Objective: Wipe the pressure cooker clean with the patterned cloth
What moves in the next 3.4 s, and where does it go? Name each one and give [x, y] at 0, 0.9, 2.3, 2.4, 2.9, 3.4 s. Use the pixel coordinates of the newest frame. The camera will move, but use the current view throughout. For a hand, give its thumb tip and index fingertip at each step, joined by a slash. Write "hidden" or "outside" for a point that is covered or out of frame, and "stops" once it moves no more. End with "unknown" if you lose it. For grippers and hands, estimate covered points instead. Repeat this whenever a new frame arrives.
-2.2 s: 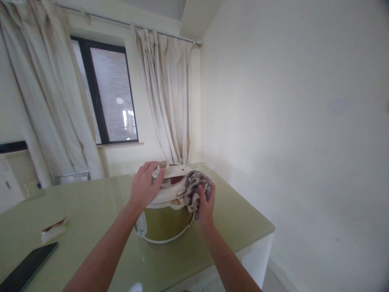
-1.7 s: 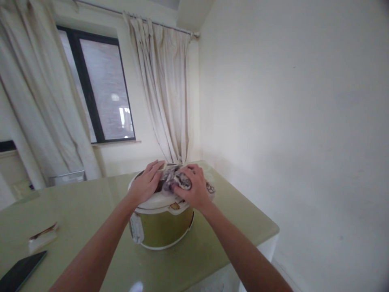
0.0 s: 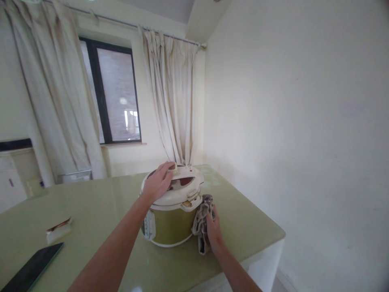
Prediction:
patterned grey and white cloth: [203, 221] [204, 185] [188, 186] [185, 188] [182, 193] [184, 189]
right hand: [206, 206]/[206, 201] [205, 179]/[204, 177] [183, 194]/[180, 179] [182, 196]/[178, 180] [178, 202]/[174, 183] [181, 196]/[177, 180]

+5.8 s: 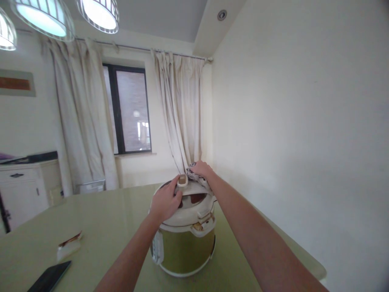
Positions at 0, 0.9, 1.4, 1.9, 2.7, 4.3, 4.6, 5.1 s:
patterned grey and white cloth: [196, 176] [202, 187] [194, 175] [211, 184] hidden [218, 193] [219, 193] [192, 171]
right hand: [189, 169]/[193, 167] [196, 187]/[199, 180] [187, 170]/[190, 166] [205, 169]/[204, 173] unknown

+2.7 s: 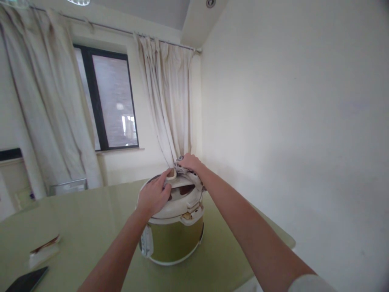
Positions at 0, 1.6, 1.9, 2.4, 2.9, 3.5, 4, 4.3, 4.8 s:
patterned grey and white cloth: hidden [207, 185] [208, 185] [181, 165] [207, 184] [183, 166] [203, 181] [204, 183] [182, 167]

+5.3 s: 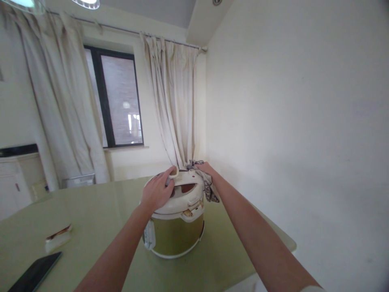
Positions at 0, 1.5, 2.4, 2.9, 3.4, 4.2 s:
patterned grey and white cloth: [208, 183] [199, 188] [176, 184] [163, 182] [152, 181] [153, 193]
left hand: [171, 179]/[174, 168] [171, 175]/[171, 167] [176, 194]/[162, 164] unknown
right hand: [194, 166]/[195, 167] [195, 190]/[195, 180] [162, 175]/[155, 159] [162, 172]/[166, 171] [165, 168]/[165, 169] [161, 162]/[163, 162]

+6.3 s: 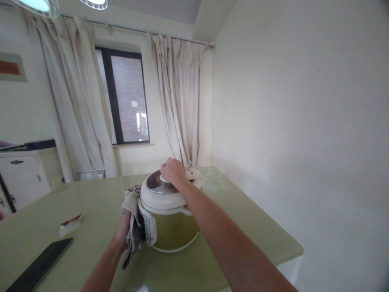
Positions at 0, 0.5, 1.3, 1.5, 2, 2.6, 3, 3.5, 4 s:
patterned grey and white cloth: [133, 219] [131, 225] [162, 230] [159, 245] [160, 195] [168, 224] [169, 259] [146, 191] [141, 184]
white and gold pressure cooker: [171, 210] [170, 217] [167, 212] [167, 214] [170, 216] [169, 215] [168, 220] [169, 216] [169, 214]
left hand: [137, 199]/[143, 197] [134, 217]/[130, 209] [172, 240]/[183, 239] [178, 266]/[182, 262] [185, 192]/[183, 183] [195, 227]/[198, 224] [186, 273]/[190, 275] [150, 181]/[152, 174] [149, 172]/[149, 171]
right hand: [165, 164]/[166, 165] [153, 166]/[156, 168] [148, 173]/[158, 173] [149, 172]/[156, 173] [154, 170]/[156, 175] [159, 172]/[157, 174] [157, 173]/[158, 169] [166, 162]/[157, 160] [157, 174]/[157, 162]

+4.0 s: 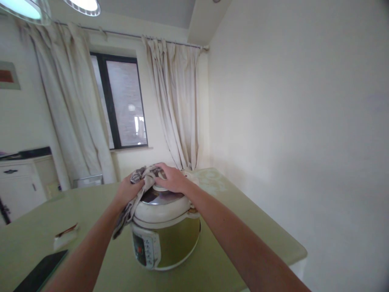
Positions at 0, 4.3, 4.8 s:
patterned grey and white cloth: [137, 190] [139, 212] [141, 224]
right hand: [153, 180]/[153, 167] [122, 227]/[125, 220] [124, 216]/[123, 210]

